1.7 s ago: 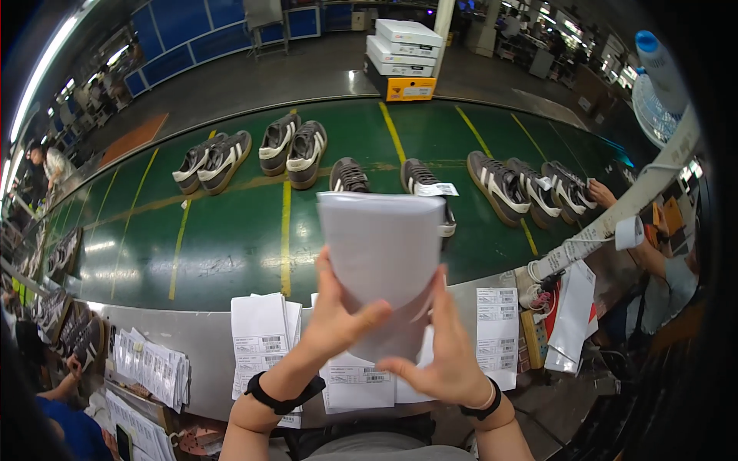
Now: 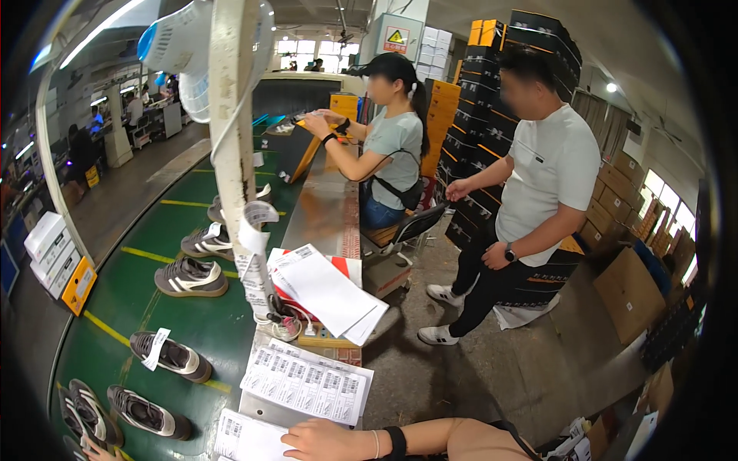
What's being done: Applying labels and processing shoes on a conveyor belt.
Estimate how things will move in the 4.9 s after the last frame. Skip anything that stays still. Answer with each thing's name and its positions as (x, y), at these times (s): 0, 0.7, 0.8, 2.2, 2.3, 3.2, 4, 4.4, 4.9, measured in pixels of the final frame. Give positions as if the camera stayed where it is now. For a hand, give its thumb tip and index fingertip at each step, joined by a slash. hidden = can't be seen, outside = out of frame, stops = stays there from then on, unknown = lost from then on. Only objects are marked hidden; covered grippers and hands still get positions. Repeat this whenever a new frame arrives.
gray sneaker with white stripes: hidden hidden hidden (90, 433) (90, 436) outside stops
gray sneaker with white stripes: (73, 415) (73, 405) (71, 408) outside stops
gray sneaker with white stripes: (96, 413) (98, 406) (99, 406) (168, 423) stops
left hand: (108, 453)/(79, 432) (120, 451)/(89, 421) (121, 450)/(94, 424) unknown
right hand: (289, 454)/(294, 444) (287, 455)/(295, 448) (287, 457)/(294, 449) (267, 433)/(263, 427) (264, 434)/(260, 428) outside stops

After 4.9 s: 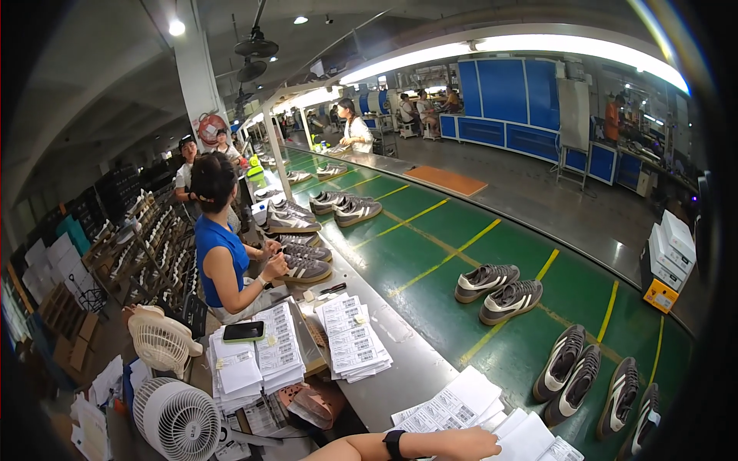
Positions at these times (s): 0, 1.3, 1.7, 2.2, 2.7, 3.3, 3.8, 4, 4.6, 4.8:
gray sneaker with white stripes: (559, 362) (579, 367) (543, 309) (567, 346) stops
gray sneaker with white stripes: (574, 384) (574, 384) (545, 332) (582, 384) (578, 383) (592, 393) stops
left hand: outside/(483, 457) (552, 403)/(558, 382) (540, 355)/(556, 339) (566, 419)/(577, 401) (554, 414)/(557, 396) outside (306, 310)/(276, 300) (234, 313)/(229, 306) (465, 324)/(463, 319) (551, 276)/(549, 279)
right hand: outside outside outside outside outside (515, 458)/(519, 452) outside outside outside (591, 430)/(596, 424)

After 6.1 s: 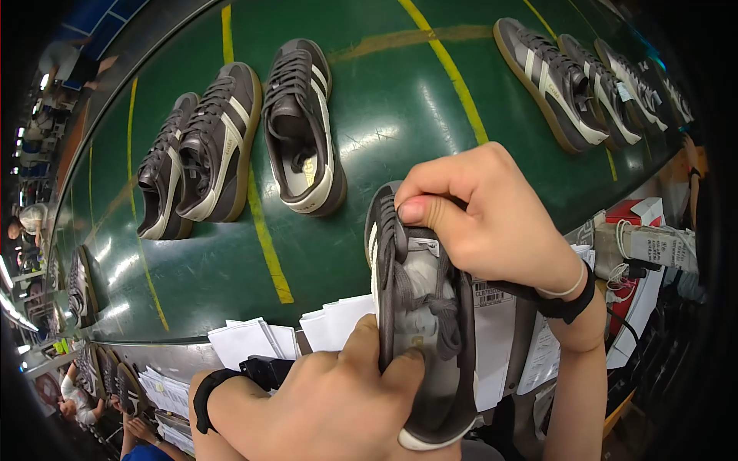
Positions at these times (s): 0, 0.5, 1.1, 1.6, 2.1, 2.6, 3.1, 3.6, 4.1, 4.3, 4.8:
gray sneaker with white stripes: (167, 171) (167, 171) (167, 171) (167, 171) (167, 171) (167, 171) (167, 171) (167, 171) (167, 171) (167, 171) (266, 158)
gray sneaker with white stripes: (220, 143) (220, 143) (220, 143) (220, 143) (220, 143) (220, 143) (220, 143) (220, 143) (220, 143) (220, 143) (333, 150)
gray sneaker with white stripes: (303, 127) (303, 127) (302, 326) (475, 106) stops
gray sneaker with white stripes: (421, 311) (467, 252) (535, 91) stops
white barcode label: hidden hidden hidden hidden hidden hidden hidden (487, 440) (462, 393) (545, 169) (571, 85)
left hand: (429, 425)/(419, 358) (359, 307)/(307, 209) (324, 456)/(299, 416) (430, 278)/(454, 230) (528, 344)/(559, 311) (561, 308)/(566, 292) (555, 308)/(560, 286) outside/(480, 423) (416, 410)/(425, 361) (355, 275)/(296, 176) (338, 252)/(319, 226)
right hand: (415, 207)/(415, 211) (510, 149)/(493, 140) (310, 248)/(312, 250) (513, 373)/(528, 357) (566, 351)/(571, 344) (574, 345)/(577, 336) (588, 383)/(590, 376) (536, 413)/(554, 404) (514, 356)/(542, 329) (581, 177)/(598, 172) (485, 124)/(489, 77)

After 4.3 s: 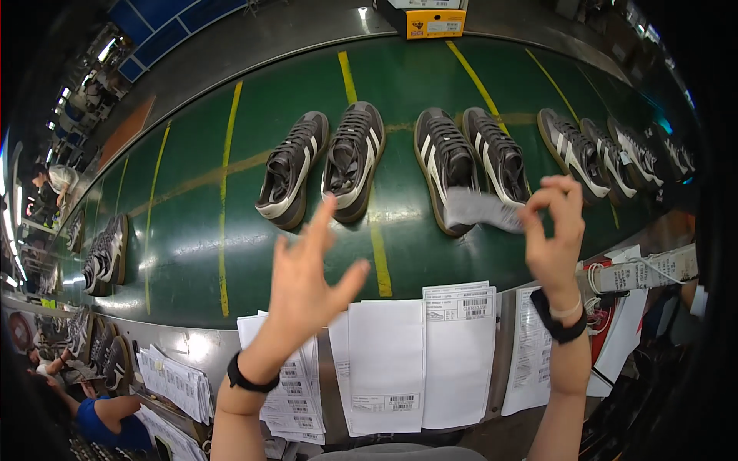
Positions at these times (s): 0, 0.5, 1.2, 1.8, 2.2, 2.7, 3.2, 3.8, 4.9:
stack of barcode label sheets: (459, 355) (459, 355) (459, 355) (459, 355) (459, 355) (459, 355) (459, 355) (433, 374) (366, 415)
gray sneaker with white stripes: (292, 169) (304, 196) (308, 207) (308, 207) (324, 204) (320, 294) (327, 220) (386, 193) (386, 193)
gray sneaker with white stripes: (353, 160) (355, 200) (373, 300) (409, 303) (427, 174) stops
white barcode label: (487, 211) (531, 156) stops
left hand: (359, 271)/(336, 200) (346, 273)/(337, 251) (389, 395)/(383, 372) (370, 355)/(357, 316) (332, 277)/(316, 263) (347, 392)/(316, 374) (340, 287)/(326, 260) (448, 379)/(435, 365) (380, 387)/(387, 362)
right hand: (518, 216)/(529, 211) (456, 188)/(460, 156) (380, 267)/(381, 267) (410, 233)/(400, 229) (343, 214)/(342, 191) (333, 259)/(337, 259) (486, 258)/(490, 252) (500, 321)/(511, 291) unknown

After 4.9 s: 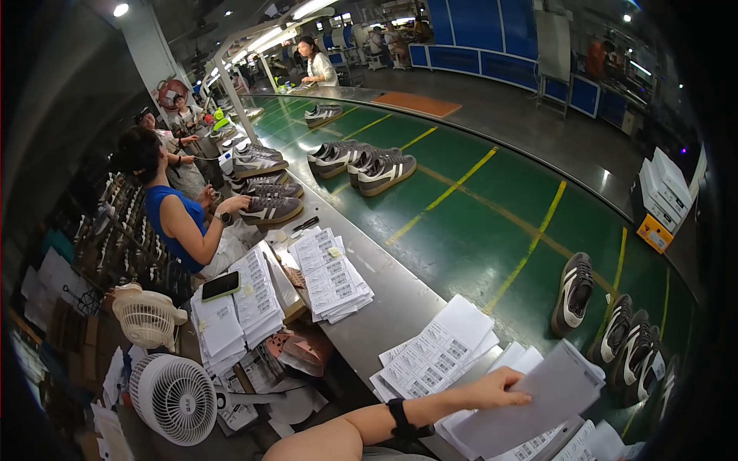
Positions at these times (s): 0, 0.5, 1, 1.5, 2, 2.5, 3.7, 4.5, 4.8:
stack of barcode label sheets: (536, 401) (505, 380) (525, 368) (517, 374) (550, 448) outside outside outside (574, 454)
white barcode label: hidden (576, 372) (565, 394) (627, 342) (656, 363) stops
left hand: (528, 403)/(532, 397) (498, 375)/(508, 388) (504, 386)/(556, 372) (521, 351)/(536, 358) (557, 447)/(570, 415) (547, 453)/(549, 449) outside/(595, 437) (550, 459)/(585, 433) (546, 455)/(567, 430)

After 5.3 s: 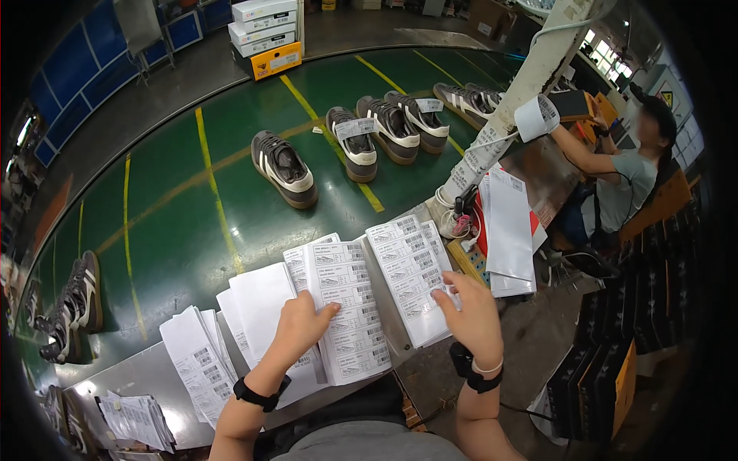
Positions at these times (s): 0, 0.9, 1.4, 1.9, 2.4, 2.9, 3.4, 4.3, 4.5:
stack of barcode label sheets: (348, 311) (313, 300) stops
gray sneaker with white stripes: (86, 292) (86, 292) (98, 291) (167, 223) (178, 221) (191, 216) (175, 277) (185, 177) (185, 177)
gray sneaker with white stripes: (59, 310) (59, 310) (77, 295) (114, 253) (123, 248) (123, 248) (123, 248) (179, 232) (181, 240)
left hand: (332, 308)/(315, 309) (156, 296)/(141, 279) (113, 326)/(99, 320) (229, 275)/(212, 263) (247, 266)/(235, 255) (248, 258)/(239, 250) (245, 331)/(237, 317) (207, 273)/(195, 266) (213, 293)/(198, 287)
right hand: (437, 295)/(447, 277) outside (316, 315)/(313, 308) (202, 233)/(185, 209) (213, 222)/(194, 211) (215, 210)/(215, 208) (231, 272)/(211, 257) (209, 191)/(200, 181) (189, 236)/(183, 223)

